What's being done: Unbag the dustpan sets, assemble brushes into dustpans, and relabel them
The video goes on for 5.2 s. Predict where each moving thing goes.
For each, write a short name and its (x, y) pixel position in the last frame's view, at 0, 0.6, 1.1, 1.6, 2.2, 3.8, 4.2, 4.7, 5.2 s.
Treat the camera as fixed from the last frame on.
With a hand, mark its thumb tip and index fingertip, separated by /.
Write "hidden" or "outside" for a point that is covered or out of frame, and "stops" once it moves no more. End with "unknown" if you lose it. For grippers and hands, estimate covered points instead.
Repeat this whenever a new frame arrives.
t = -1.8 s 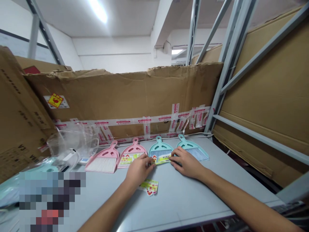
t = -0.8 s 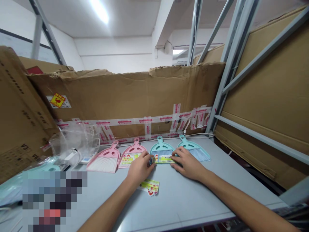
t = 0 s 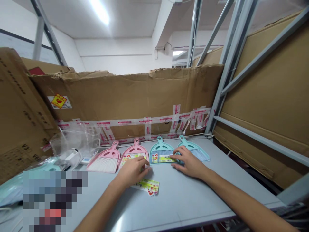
yellow-green paper label: (149, 186) (159, 188) (142, 174) (103, 170) (95, 177) (108, 165) (105, 168) (104, 165) (104, 165)
yellow-green paper label: hidden (138, 164) hidden hidden (142, 169) (142, 169) (141, 172) (141, 175) (143, 177)
left hand: (149, 169)/(150, 167) (155, 196)/(159, 196) (140, 167)/(139, 162) (91, 172)/(90, 175) (89, 173)/(89, 174) (98, 167)/(100, 165) (94, 166)/(95, 169) (144, 153)/(146, 155) (146, 163)/(148, 165)
right hand: (173, 164)/(168, 157) (173, 161)/(169, 155) (167, 187)/(154, 164) (119, 174)/(109, 176) (103, 184)/(98, 182) unknown

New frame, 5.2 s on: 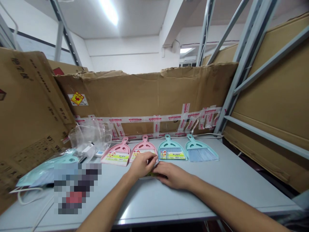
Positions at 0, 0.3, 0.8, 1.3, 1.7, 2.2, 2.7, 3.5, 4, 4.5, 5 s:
yellow-green paper label: (152, 171) (153, 172) (150, 173) (157, 167) (161, 153) (162, 154) (202, 164) (205, 162) (204, 160) (204, 160) (204, 158)
left hand: (156, 158)/(158, 160) (157, 158)/(158, 161) (155, 155)/(155, 159) (150, 148)/(152, 151) (165, 165)/(165, 156) (161, 158)/(160, 149) (200, 163)/(188, 151) (200, 167)/(202, 165) (199, 166)/(199, 161) (199, 166)/(200, 162) (199, 166)/(198, 158)
right hand: (158, 178)/(148, 176) (156, 183)/(149, 175) (157, 178)/(149, 174) (157, 169)/(154, 163) (162, 153)/(164, 144) (168, 150)/(168, 143) (209, 169)/(204, 161) (222, 170)/(211, 164) (223, 169)/(212, 162) (221, 168)/(210, 161) (220, 166)/(209, 158)

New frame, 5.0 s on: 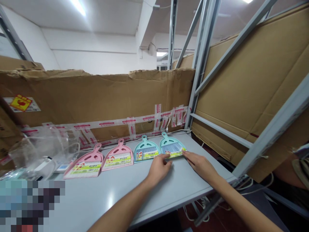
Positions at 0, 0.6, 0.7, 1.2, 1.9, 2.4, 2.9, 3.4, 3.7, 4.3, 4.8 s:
yellow-green paper label: (84, 169) (84, 169) (84, 169) (84, 169) (84, 169) (84, 169) (84, 169) (69, 173) (71, 171) (74, 171) (77, 169)
yellow-green paper label: (175, 154) (173, 151) (174, 151) (171, 152) (172, 149) (172, 148) (172, 149) hidden hidden hidden hidden
left hand: (171, 162)/(171, 155) (167, 156)/(168, 157) (167, 155)/(167, 157) (171, 160)/(168, 155) (170, 157)/(167, 152) (171, 160)/(168, 155) (157, 159)/(157, 153) (103, 158)/(98, 170) (104, 164)/(98, 174) (103, 169)/(100, 175) (104, 171)/(103, 174)
right hand: (187, 159)/(179, 153) (182, 158)/(178, 149) (182, 158)/(177, 148) (176, 160)/(173, 151) (177, 150)/(175, 141) (177, 144)/(176, 137) (174, 137)/(174, 133) (156, 138)/(158, 135) (159, 149)/(163, 152) (161, 151)/(163, 154) (162, 151)/(164, 154)

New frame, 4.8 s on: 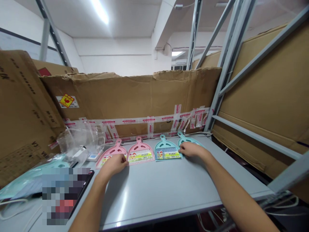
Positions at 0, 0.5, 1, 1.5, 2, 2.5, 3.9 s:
pink dustpan and brush set: (112, 153) (116, 153) (119, 152) (125, 152) (124, 152) (124, 154) (121, 156)
pink dustpan and brush set: (141, 151) (144, 151) (147, 152) (152, 152) stops
teal dustpan and brush set: (167, 149) (170, 150) (173, 150) (177, 149) stops
teal dustpan and brush set: (188, 142) (190, 142) (193, 143) (196, 142) (200, 145) (202, 143) (199, 145)
yellow-green paper label: (168, 155) (172, 156) (175, 155) (179, 154) stops
yellow-green paper label: (105, 159) (109, 158) (112, 158) (120, 157) (134, 157) (134, 158) (124, 160)
left hand: (126, 163)/(124, 166) (128, 162)/(128, 164) (130, 162)/(130, 164) (136, 163)/(136, 164) (132, 151)/(131, 158) (135, 151)/(133, 158) (162, 188)/(153, 188)
right hand: (180, 151)/(183, 154) (183, 151)/(186, 155) (186, 153)/(190, 157) (187, 151)/(194, 155) (186, 138)/(189, 141) (180, 137)/(180, 138) (151, 168)/(160, 171)

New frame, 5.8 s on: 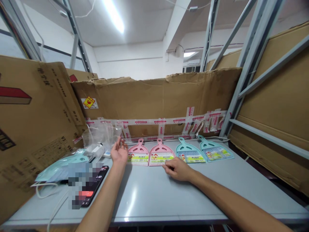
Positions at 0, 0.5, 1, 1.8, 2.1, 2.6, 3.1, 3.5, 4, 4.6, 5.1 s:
teal dustpan and brush set: (188, 152) (188, 152) (188, 152) (188, 152) (187, 151) (189, 153) (190, 151) (191, 171) (182, 174) (173, 159) (168, 155)
yellow-green paper label: (192, 159) (192, 159) (192, 159) (192, 159) (192, 157) (193, 159) (197, 156) (205, 174) (197, 176) (184, 160) (178, 154)
clear plastic bag: (110, 133) (157, 129) (161, 141) (158, 152) (153, 148) (157, 162) (157, 162) (158, 160) (163, 168) (161, 155) (159, 155)
left hand: (117, 142)/(118, 138) (146, 146)/(148, 148) (151, 152)/(153, 142) (146, 146)/(143, 137) (145, 145)/(140, 136) (151, 152)/(149, 147) (151, 152)/(149, 146) (151, 151)/(149, 145) (162, 162)/(162, 151) (156, 151)/(153, 143) (154, 150)/(149, 139)
right hand: (164, 167)/(173, 171) (170, 150)/(170, 141) (174, 150)/(169, 148) (173, 151)/(164, 150) (188, 140)/(184, 134) (195, 146)/(193, 147) (193, 141)/(192, 144) (185, 154)/(185, 156) (178, 156)/(182, 154) (182, 137)/(178, 142) (177, 149)/(174, 148)

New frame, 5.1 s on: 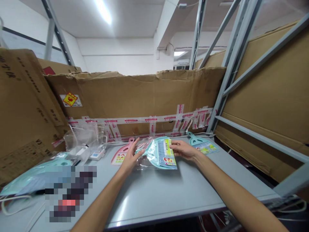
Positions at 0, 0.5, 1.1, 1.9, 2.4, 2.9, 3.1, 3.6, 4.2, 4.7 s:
teal dustpan and brush set: (159, 153) (158, 152) (154, 149) (152, 147) (149, 150) (148, 149) (148, 148) (147, 147) (151, 151) (149, 148)
yellow-green paper label: (168, 153) (166, 150) (164, 148) (163, 146) (159, 150) (159, 148) (159, 148) (160, 147) (163, 152) (160, 147)
clear plastic bag: (150, 154) (148, 153) (146, 151) (146, 149) (148, 150) (150, 149) (151, 148) (153, 147) (155, 151) (154, 148)
left hand: (145, 149)/(139, 138) (142, 148)/(135, 139) (139, 146)/(139, 142) (136, 144)/(137, 146) (141, 147)/(144, 146) (135, 143)/(142, 140) (134, 142)/(143, 141) (132, 141)/(139, 138) (134, 141)/(140, 138) (132, 142)/(136, 137)
right hand: (168, 146)/(165, 146) (167, 143)/(165, 137) (164, 153)/(160, 140) (164, 156)/(160, 138) (160, 160)/(158, 137) (164, 143)/(162, 149) (164, 143)/(163, 148) (168, 138)/(167, 138) (166, 141)/(168, 143) (166, 141)/(165, 141)

